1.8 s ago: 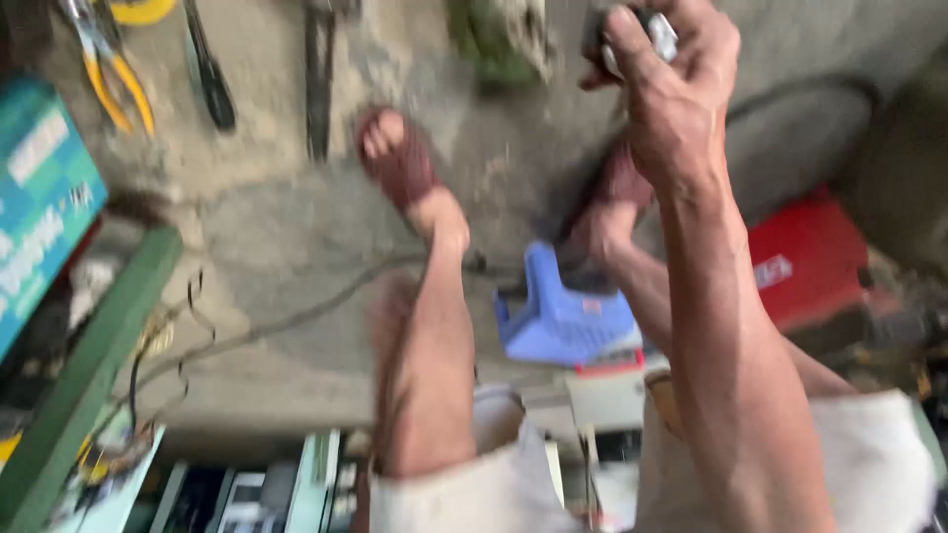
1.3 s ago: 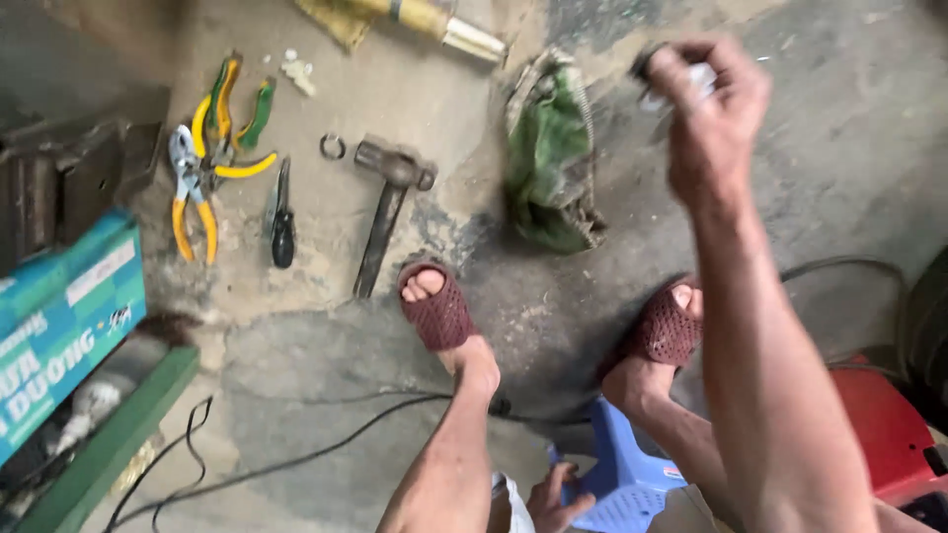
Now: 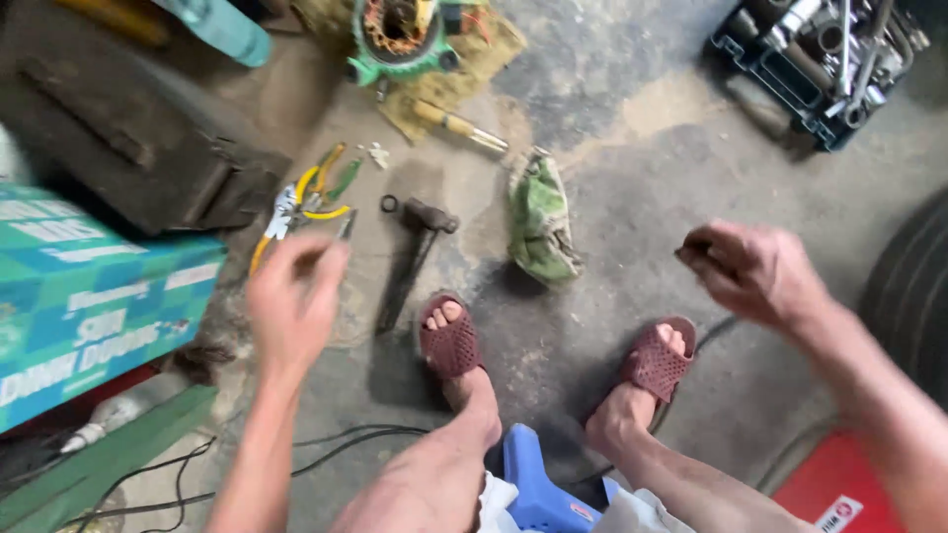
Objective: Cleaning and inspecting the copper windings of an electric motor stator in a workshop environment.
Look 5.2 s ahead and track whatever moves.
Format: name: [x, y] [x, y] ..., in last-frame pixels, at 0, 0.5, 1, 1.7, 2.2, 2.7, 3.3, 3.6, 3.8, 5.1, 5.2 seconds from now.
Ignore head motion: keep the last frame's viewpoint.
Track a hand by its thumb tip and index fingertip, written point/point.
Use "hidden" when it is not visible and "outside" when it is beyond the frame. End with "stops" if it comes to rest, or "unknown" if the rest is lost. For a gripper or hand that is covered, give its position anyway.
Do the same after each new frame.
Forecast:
green motor stator with copper windings: [400, 27] [407, 18] [432, 3] [431, 1] [399, 19] [395, 19] [395, 19] [395, 19] [395, 19] [389, 46] [372, 54]
yellow-brown cloth: [459, 67] [459, 67] [459, 67] [459, 67] [459, 67] [459, 67] [459, 67] [459, 67] [459, 67] [460, 26] [481, 54]
dirty green rag: [542, 218] [542, 218] [519, 225] [472, 267] [477, 281] stops
metal tool with yellowish handle: [459, 127] [459, 127] [459, 127] [459, 127] [459, 127] [475, 131] outside hidden hidden hidden hidden
small dark piece of sandpaper: [687, 253] [672, 233] hidden hidden [522, 164] [536, 220] [580, 239] [588, 249] [577, 267] hidden hidden
left hand: [336, 252]/[337, 249] [372, 27]/[370, 43] [407, 40]/[375, 23] [426, 31]/[389, 19] [416, 66]/[381, 65] [446, 130]/[452, 135] [179, 24]/outside outside unknown
right hand: [686, 257]/[690, 254] [679, 231]/[676, 226] [511, 286]/[516, 286] [471, 266]/[471, 264] [524, 162]/[525, 157] [543, 217]/[540, 223] [593, 238]/[589, 234] [598, 246]/[593, 246] [584, 267]/[578, 268] [460, 148]/[468, 142] [489, 186]/[492, 173]

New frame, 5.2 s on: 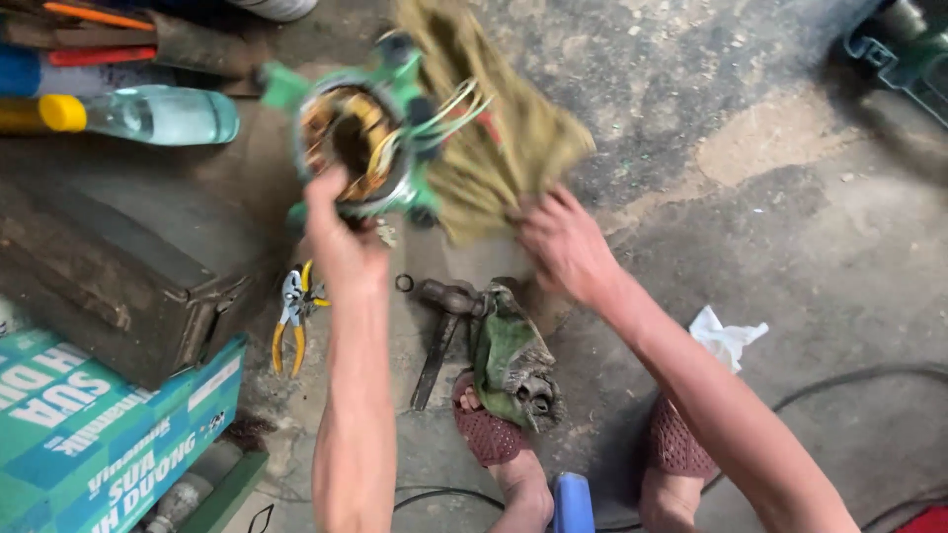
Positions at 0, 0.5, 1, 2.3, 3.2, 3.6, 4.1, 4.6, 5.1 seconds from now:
green motor stator with copper windings: [355, 142] [527, 304] [649, 313] [682, 315] [715, 317] [719, 318] [713, 320] [718, 318] [722, 322]
yellow-brown cloth: [496, 133] [679, 314] [787, 325] stops
left hand: [344, 167]/[336, 173] [513, 319]/[451, 288] [625, 332]/[615, 283] [655, 327]/[652, 290] [691, 313]/[690, 284] [695, 316]/[692, 286] [694, 321]/[688, 288] [694, 317]/[692, 286] [697, 324]/[697, 293]
right hand: [521, 258]/[524, 242] [634, 398]/[635, 392] [685, 406]/[683, 394] [636, 354]/[639, 359] [655, 349]/[641, 333] [637, 345]/[676, 369] [656, 345]/[664, 361] [638, 336]/[668, 355] [629, 355]/[642, 356]

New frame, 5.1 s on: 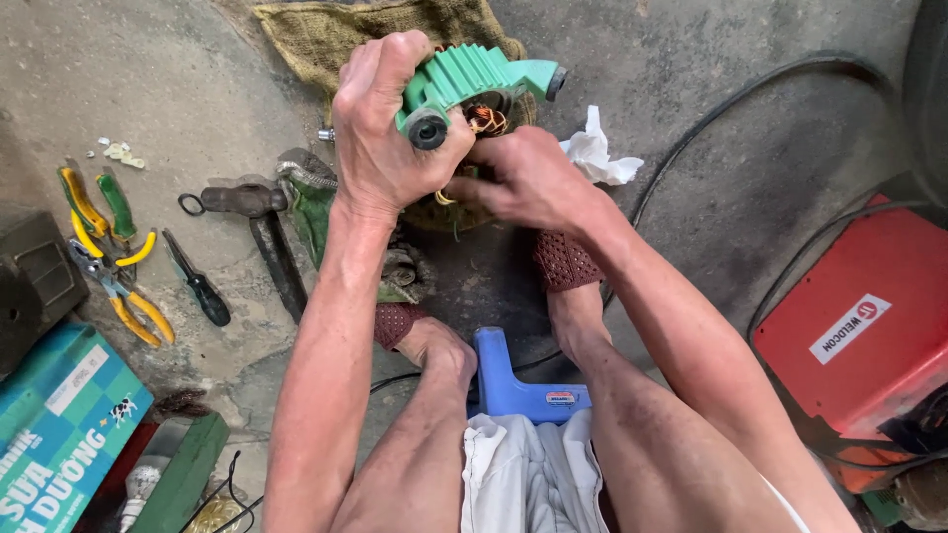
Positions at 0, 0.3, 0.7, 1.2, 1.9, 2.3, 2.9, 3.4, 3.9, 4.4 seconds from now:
green motor stator with copper windings: [470, 95] [468, 93] [459, 88] [463, 86] [473, 87] [480, 94] [487, 99] [486, 95] [498, 95] [485, 101]
left hand: [453, 111]/[429, 67] [456, 109]/[428, 64] [447, 104]/[423, 58] [452, 102]/[425, 34] [469, 108]/[442, 40] [472, 110]/[455, 58] [489, 115]/[464, 69] [489, 106]/[467, 69] [491, 110]/[464, 83] [480, 111]/[458, 57]
right hand: [452, 186]/[473, 182] [471, 154]/[481, 174] [490, 140]/[486, 153] [489, 160]/[487, 138] [481, 155]/[483, 160] [493, 151]/[506, 170] [505, 182]/[514, 183] [500, 175]/[518, 171] [506, 174]/[516, 175] [488, 174]/[501, 185]

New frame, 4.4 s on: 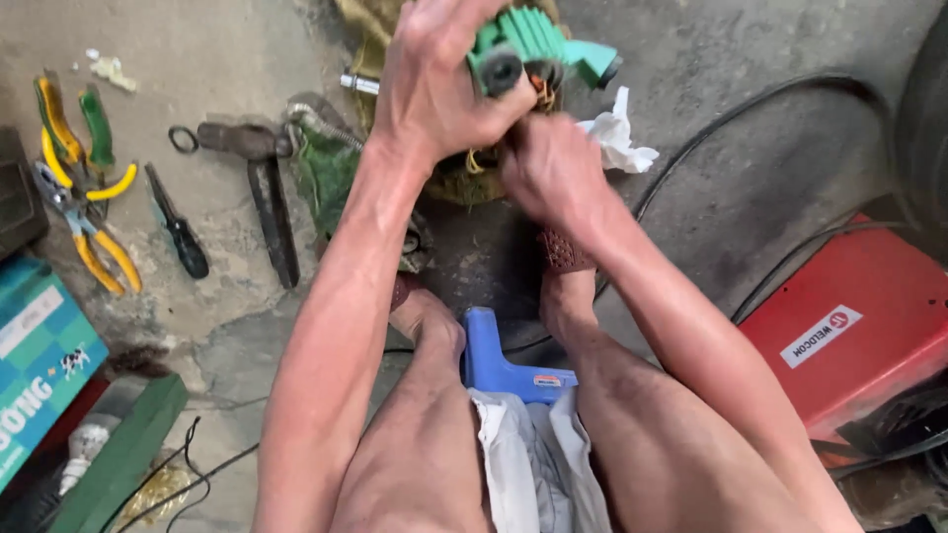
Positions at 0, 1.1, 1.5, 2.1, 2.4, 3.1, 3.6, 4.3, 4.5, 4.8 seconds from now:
green motor stator with copper windings: [526, 59] [506, 68] [476, 74] [450, 90] [441, 109] [455, 115] [461, 119] stops
left hand: [518, 70]/[506, 7] [486, 83]/[469, 33] [454, 78]/[440, 35] [429, 103]/[409, 40] [420, 123]/[401, 60] [452, 120]/[425, 66] [458, 124]/[433, 70] stops
right hand: [508, 143]/[518, 157] [478, 136]/[504, 173] [467, 154]/[466, 146] [447, 155]/[446, 167] [448, 170]/[453, 184] [455, 172]/[462, 186] [475, 175]/[480, 173] [456, 168]/[475, 161] [467, 172]/[464, 165] [468, 173]/[477, 164]

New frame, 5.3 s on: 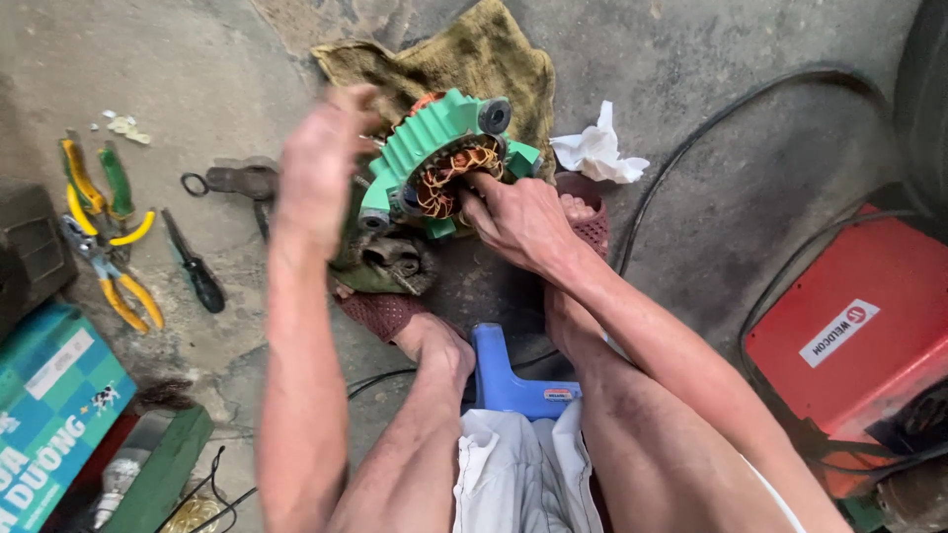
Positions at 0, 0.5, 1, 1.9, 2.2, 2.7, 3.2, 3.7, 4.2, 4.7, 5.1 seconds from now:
small dark piece of sandpaper: hidden hidden hidden hidden hidden hidden hidden hidden [340, 253] [397, 283] [462, 305]
left hand: [362, 118]/[391, 97] [418, 70]/[364, 129] [390, 101]/[401, 90] [358, 119]/[400, 131] [386, 120]/[418, 121] [425, 98]/[437, 105] [432, 96]/[365, 138] [414, 89]/[383, 120] [343, 260]/[311, 236] [388, 304]/[376, 286] [460, 346]/[455, 328]
right hand: [467, 195]/[484, 193] [472, 196]/[466, 183] [472, 197]/[469, 182] [479, 203]/[472, 185] [512, 211]/[502, 191] [480, 255]/[469, 191] [476, 249]/[467, 194] [476, 240]/[461, 187] [472, 269]/[465, 257] [401, 284]/[399, 291] [458, 314]/[443, 296]

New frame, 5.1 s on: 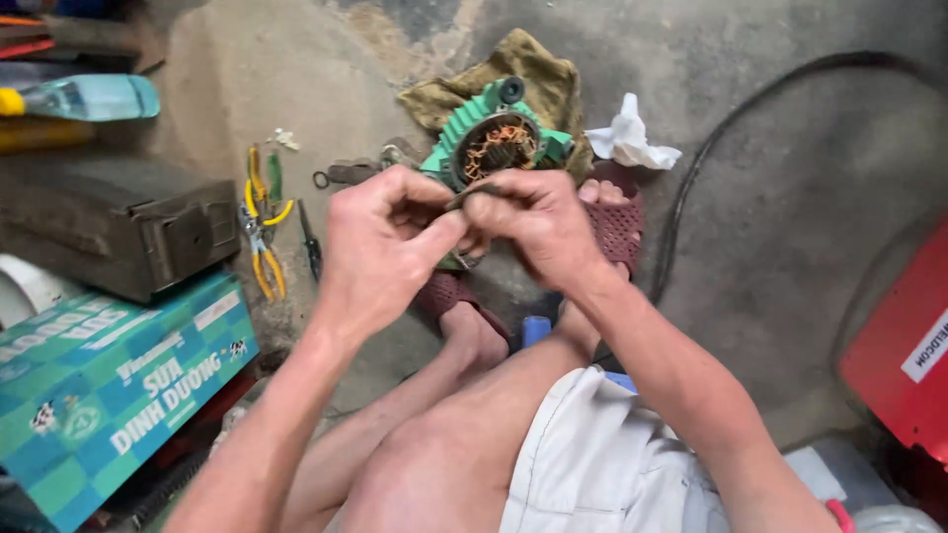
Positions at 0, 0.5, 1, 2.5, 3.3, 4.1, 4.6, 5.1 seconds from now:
green motor stator with copper windings: [495, 145] [495, 145] [498, 150] [501, 148] [511, 161] [521, 174] [511, 159] [513, 165]
small dark piece of sandpaper: [471, 194] [542, 163] [509, 156] hidden hidden hidden hidden hidden
left hand: [465, 217]/[460, 200] [524, 156]/[530, 144] [454, 115]/[452, 122] [454, 115]/[454, 136] [460, 117]/[459, 136] [462, 136]/[472, 155] [499, 146]/[476, 121] [500, 154]/[473, 141]
right hand: [470, 206]/[464, 200] [542, 171]/[540, 154] [508, 163]/[511, 171] [501, 218]/[495, 184] [508, 232]/[504, 191] [525, 242]/[524, 203] [507, 220]/[506, 190] [516, 241]/[507, 209]

